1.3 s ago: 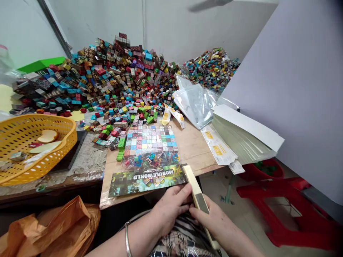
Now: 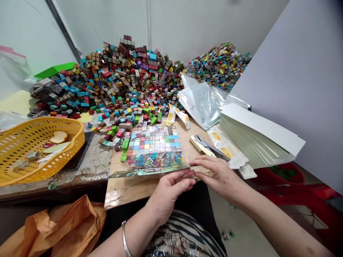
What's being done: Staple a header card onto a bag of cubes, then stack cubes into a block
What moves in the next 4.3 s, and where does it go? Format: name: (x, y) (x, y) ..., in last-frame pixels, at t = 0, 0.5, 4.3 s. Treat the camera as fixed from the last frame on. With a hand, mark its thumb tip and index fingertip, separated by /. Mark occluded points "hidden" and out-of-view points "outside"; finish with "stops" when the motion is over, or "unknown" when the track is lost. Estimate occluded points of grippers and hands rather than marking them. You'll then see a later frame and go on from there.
bag of cubes with Module World header card: (154, 151) (149, 145) (160, 158)
left hand: (191, 181)/(193, 170) (188, 176)/(189, 163) (142, 164)/(146, 158)
right hand: (198, 170)/(190, 162) (197, 146)/(193, 148) (179, 107)/(176, 101)

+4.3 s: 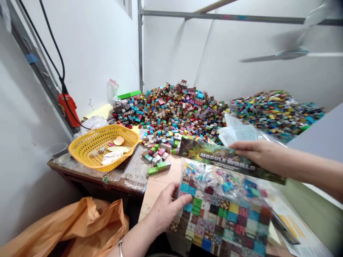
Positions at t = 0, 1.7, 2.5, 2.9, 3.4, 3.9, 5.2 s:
bag of cubes with Module World header card: (225, 200) (201, 191) (203, 203) stops
yellow label backing strip: hidden (203, 147) (212, 197) (214, 202) (213, 207) (213, 214) (229, 199)
white and orange label sticker: hidden (209, 139) (218, 174) (217, 183) (220, 188) (222, 196) (260, 199)
left hand: (191, 195)/(190, 189) (182, 169)/(181, 176) (209, 188)/(207, 192) (214, 196)/(216, 197) (214, 198)/(215, 204) (215, 202)/(215, 209) (222, 194)/(214, 197)
right hand: (236, 150)/(235, 144) (208, 138)/(207, 138) (219, 183)/(219, 176) (218, 194)/(208, 187) (219, 199)/(209, 197) (219, 202)/(209, 203) (261, 195)/(257, 199)

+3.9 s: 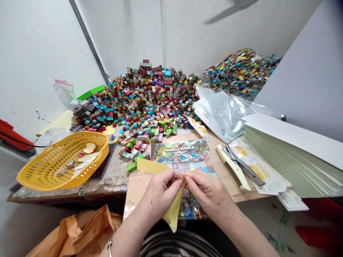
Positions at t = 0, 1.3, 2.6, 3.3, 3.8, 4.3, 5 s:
yellow label backing strip: (174, 196) (187, 176) (231, 144) (222, 171) stops
white and orange label sticker: (181, 176) (215, 166) hidden (249, 186) (207, 165) (177, 173) (174, 172)
left hand: (184, 180)/(185, 186) (187, 171)/(183, 176) (232, 128)/(223, 135) (223, 171)/(245, 187) (148, 168)/(172, 179) (166, 165)/(185, 172) (171, 167)/(181, 168)
right hand: (187, 179)/(179, 182) (224, 159)/(221, 163) unknown

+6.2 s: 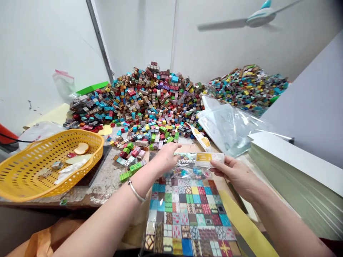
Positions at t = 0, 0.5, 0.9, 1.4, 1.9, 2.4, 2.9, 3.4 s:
white and orange label sticker: (210, 159) (198, 157) stops
left hand: (181, 156)/(182, 147) (185, 165)/(186, 149) (184, 163)/(189, 158) (184, 161)/(190, 158) (185, 161)/(190, 157) (189, 158)/(188, 157) stops
right hand: (211, 160)/(209, 161) (198, 158)/(199, 157) (198, 156)/(200, 156) stops

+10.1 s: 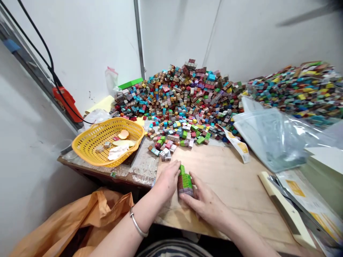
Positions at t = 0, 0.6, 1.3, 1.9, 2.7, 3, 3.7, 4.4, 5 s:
row of green and grey cubes: (185, 182) (191, 183) (187, 172) (186, 171) (189, 183) (186, 182) (180, 180) stops
short green cube stack: hidden (202, 140) (200, 139) (200, 171) (202, 185) (201, 184) (187, 184) (191, 185) (195, 186)
short blue and grey cube stack: (154, 151) (154, 151) (154, 151) (154, 151) (154, 151) (154, 151) (154, 151) (159, 151) (164, 152)
left hand: (178, 170)/(182, 161) (198, 198)/(189, 169) (187, 182)/(188, 163) (187, 183)/(188, 165) (193, 195)/(196, 171) (180, 198)/(177, 166) (147, 195)/(147, 180) (138, 208)/(143, 197) (139, 208)/(145, 199)
right hand: (184, 193)/(185, 172) (219, 206)/(215, 190) (204, 145)/(198, 136) (202, 175)/(196, 169) (199, 188)/(195, 180) (199, 192)/(198, 171) (179, 181)/(176, 165) (153, 152)/(154, 150) (161, 152)/(161, 149)

